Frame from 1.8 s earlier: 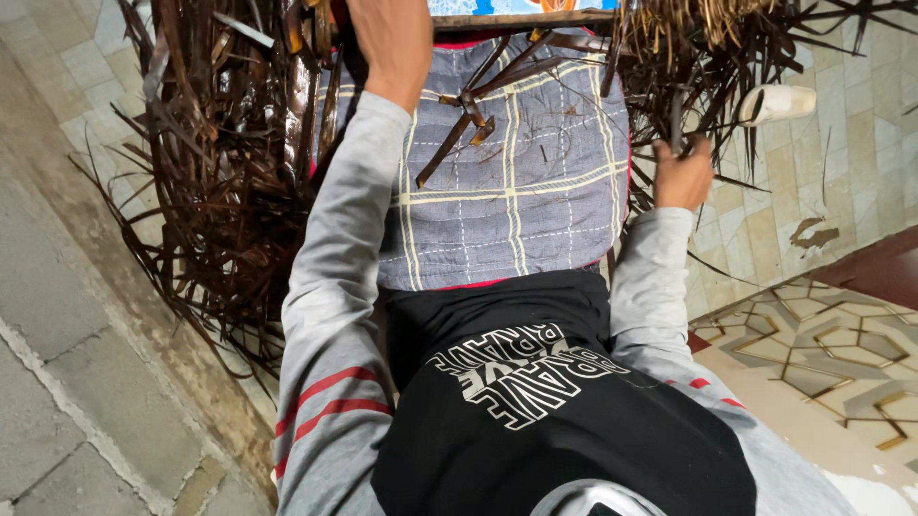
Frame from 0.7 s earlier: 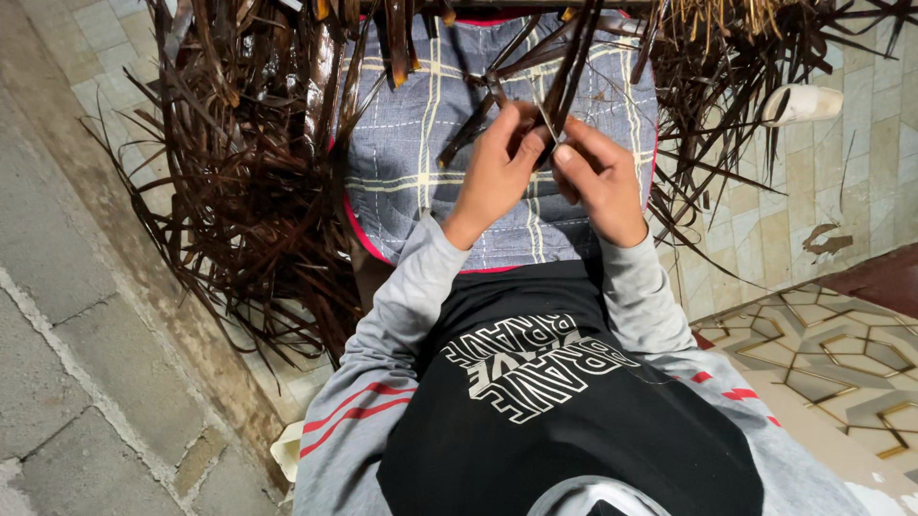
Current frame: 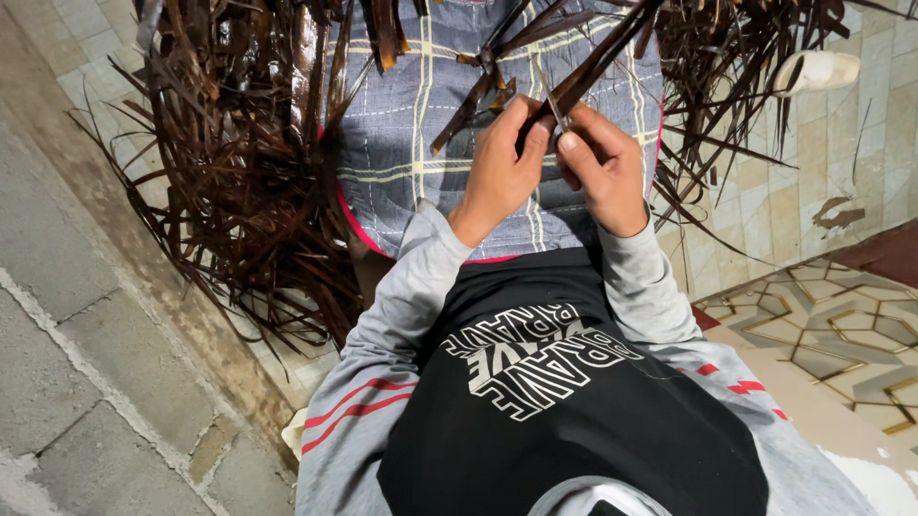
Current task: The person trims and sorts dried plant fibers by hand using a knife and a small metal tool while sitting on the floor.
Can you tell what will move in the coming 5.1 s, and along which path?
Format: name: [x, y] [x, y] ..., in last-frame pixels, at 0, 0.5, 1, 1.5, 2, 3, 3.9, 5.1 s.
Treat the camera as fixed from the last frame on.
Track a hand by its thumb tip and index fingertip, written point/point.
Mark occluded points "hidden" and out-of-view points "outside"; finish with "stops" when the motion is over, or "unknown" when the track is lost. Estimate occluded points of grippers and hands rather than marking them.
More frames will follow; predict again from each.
small knife: [556, 115] [559, 132] [566, 146] [630, 103] [571, 140] [607, 128] [635, 122] [643, 115]
long dried palm leaf with thin midrib: [600, 60] [623, 73] [615, 79] [622, 92] [646, 86] [636, 96] [636, 102] [622, 105]
left hand: [545, 118]/[549, 119] [552, 127]/[558, 141] [562, 140]/[560, 159] [575, 164]/[573, 175] [550, 157]/[545, 165] [548, 164]/[546, 170] [558, 174]/[549, 166] [535, 155]/[534, 147]
right hand: [567, 137]/[563, 105] [569, 153]/[559, 135] [572, 169]/[568, 140] [625, 136]/[620, 106] [572, 165]/[579, 122] [589, 160]/[589, 111] [615, 152]/[620, 92] [632, 138]/[647, 76]

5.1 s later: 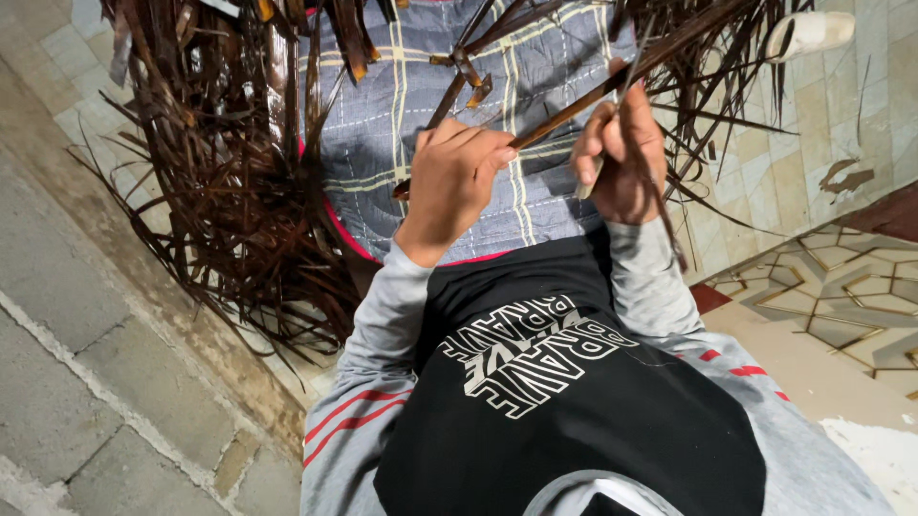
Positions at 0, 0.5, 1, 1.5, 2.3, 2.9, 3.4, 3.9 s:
small knife: [618, 103] [630, 97] [659, 103] [719, 79] [749, 89] [744, 76] [766, 62] [586, 114]
long dried palm leaf with thin midrib: [595, 95] [583, 109] [578, 124] [570, 120] [548, 104] [568, 182] [555, 179] [561, 119]
left hand: [513, 153]/[511, 145] [551, 145]/[544, 132] [556, 155]/[547, 139] [505, 156]/[496, 170] [472, 129]/[468, 152] [528, 202]/[519, 224] [473, 228]/[503, 236] [532, 146]/[541, 125]
right hand: [609, 127]/[619, 63] [620, 121]/[642, 79] [668, 100]/[681, 44] [724, 83]/[738, 25] [764, 87]/[792, 47] [766, 61]/[816, 26] [793, 49]/[823, 8] [598, 139]/[583, 73]

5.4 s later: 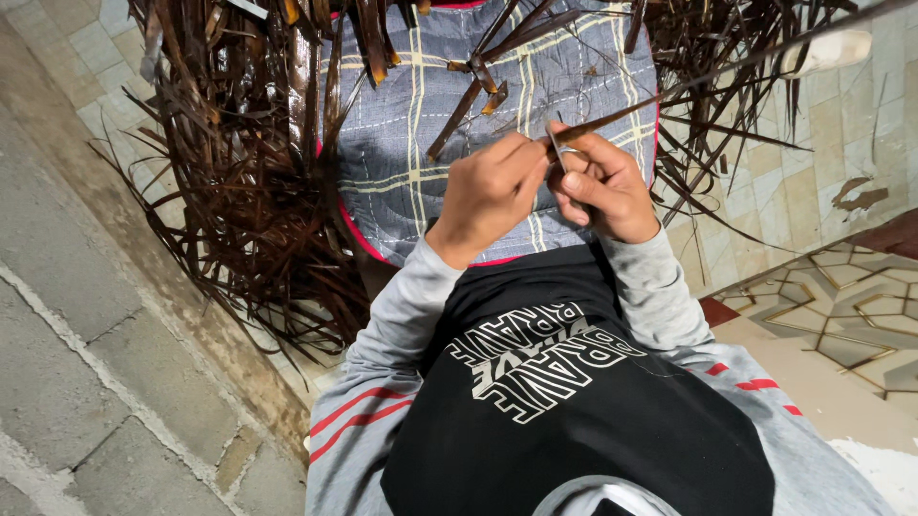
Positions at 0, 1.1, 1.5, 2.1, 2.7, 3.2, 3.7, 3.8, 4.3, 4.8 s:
small knife: [561, 158] [610, 129] [623, 107] [628, 95] [670, 77] [696, 92] [714, 91] [752, 80] [706, 91] [724, 84]
long dried palm leaf with thin midrib: [595, 125] [589, 118] [594, 124] [600, 118] [600, 125] [599, 116] [609, 137] [608, 140] [594, 87] [592, 120]
left hand: [540, 154]/[544, 165] [548, 145]/[551, 140] [542, 165]/[540, 162] [538, 152]/[537, 100] [522, 160]/[538, 136] [526, 147]/[545, 141] [533, 147]/[555, 142] [516, 144]/[540, 141] [526, 107]/[535, 91] [532, 137]/[538, 137]
right hand: [567, 179]/[550, 132] [592, 133]/[598, 85] [615, 126]/[613, 87] [611, 112]/[619, 77] [650, 96]/[655, 66] [682, 92]/[688, 58] [711, 94]/[725, 53] [758, 84]/[763, 39] [685, 120]/[696, 100] [721, 87]/[712, 48]

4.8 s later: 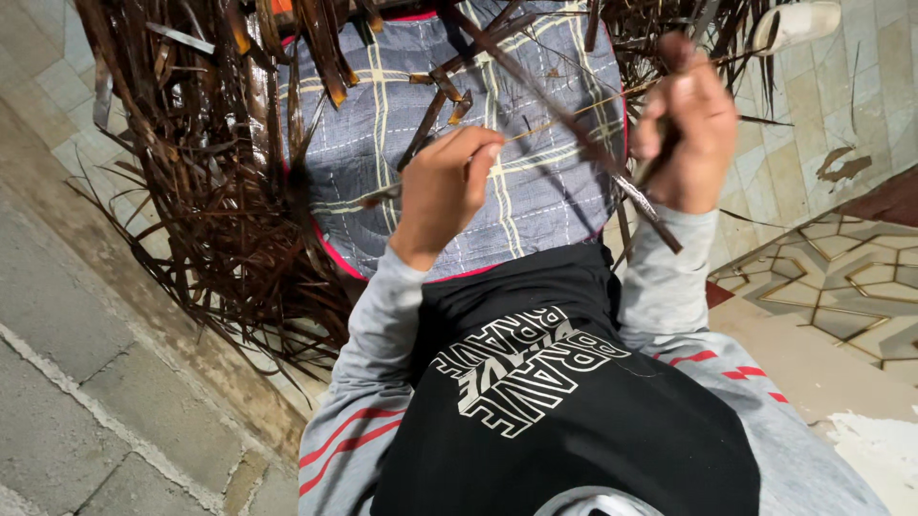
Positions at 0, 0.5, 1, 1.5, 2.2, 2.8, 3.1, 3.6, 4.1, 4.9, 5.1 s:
small knife: [678, 79] [614, 131] [535, 148] [566, 164] [587, 153] [636, 97] [609, 132] [595, 119] [579, 115] [610, 96] [616, 97]
long dried palm leaf with thin midrib: [552, 125] [569, 122] [550, 135] [549, 115] [573, 120] [581, 110] [596, 109] [570, 113] [552, 118] [556, 121] [547, 119]
left hand: [494, 147]/[501, 146] [507, 154]/[510, 159] [518, 155]/[523, 174] [513, 157]/[511, 180] [518, 169]/[531, 165] [507, 169]/[515, 161] [501, 170]/[511, 165] [614, 334]/[637, 299] [649, 455]/[727, 476] [498, 163]/[514, 162] [507, 150]/[514, 129]
right hand: [675, 82]/[664, 43] [603, 127]/[592, 124] [544, 174]/[541, 133] [555, 163]/[548, 143] [580, 156]/[567, 101] [615, 115]/[612, 66] [596, 127]/[588, 89] [592, 115]/[575, 85] [576, 122]/[559, 95] [606, 103]/[589, 77] [615, 97]/[600, 65]

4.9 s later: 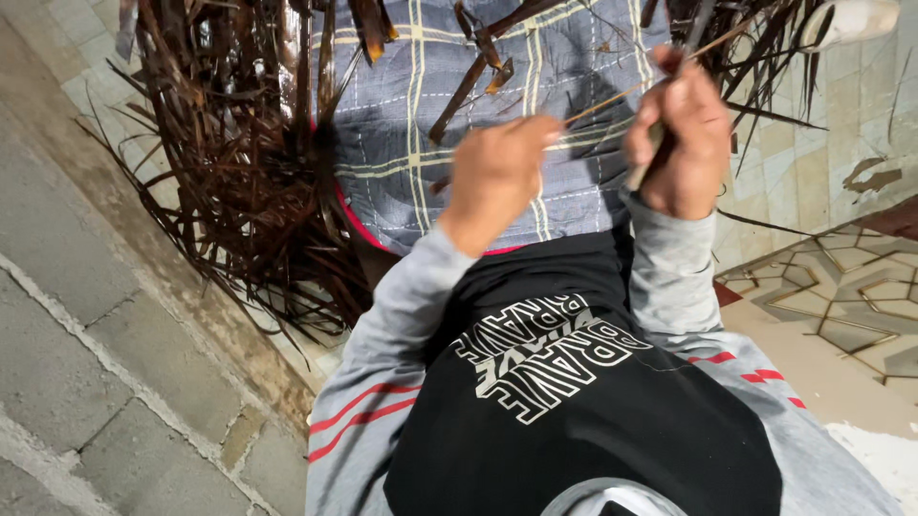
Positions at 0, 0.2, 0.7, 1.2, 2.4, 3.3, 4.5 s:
small knife: [674, 79] [680, 81] [672, 80] [663, 82] [589, 121] [565, 135] [596, 129]
long dried palm leaf with thin midrib: [610, 102] [602, 98] [595, 101] [582, 119] [560, 107] [545, 110] [555, 118]
left hand: [540, 141]/[557, 142] [554, 128]/[562, 106] [577, 117]/[580, 88] [582, 130]/[582, 88] [533, 117]/[542, 115] [527, 122]/[536, 123] [533, 127]/[544, 125]
right hand: [670, 86]/[652, 56] [681, 80]/[666, 43] [675, 78]/[655, 50] [663, 79]/[644, 51] [587, 123]/[587, 69] [563, 145]/[557, 87] [612, 136]/[581, 84]

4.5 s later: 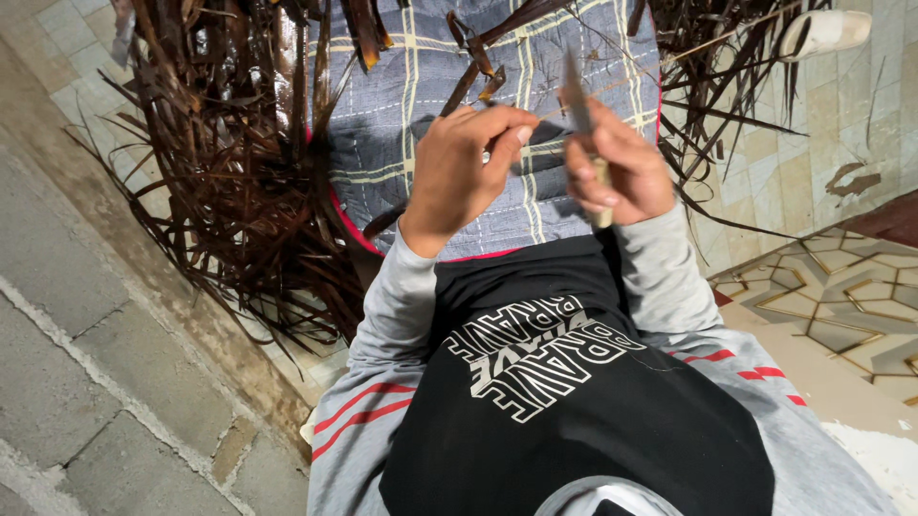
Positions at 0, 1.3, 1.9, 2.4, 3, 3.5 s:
small knife: [585, 132] [590, 52] [528, 29] [541, 12] [550, 19] outside
short dried palm leaf piece: [522, 16] [542, 11] outside outside [560, 0] [557, 14]
left hand: [524, 131]/[534, 128] [530, 51]/[531, 16] [515, 23]/[525, 24] [514, 41]/[528, 36] [519, 54]/[525, 51] [517, 73]/[521, 72]
right hand: [601, 138]/[570, 89] [589, 36]/[572, 13] [525, 44]/[522, 9] [540, 33]/[538, 19] [546, 33]/[546, 25] [568, 11]/outside

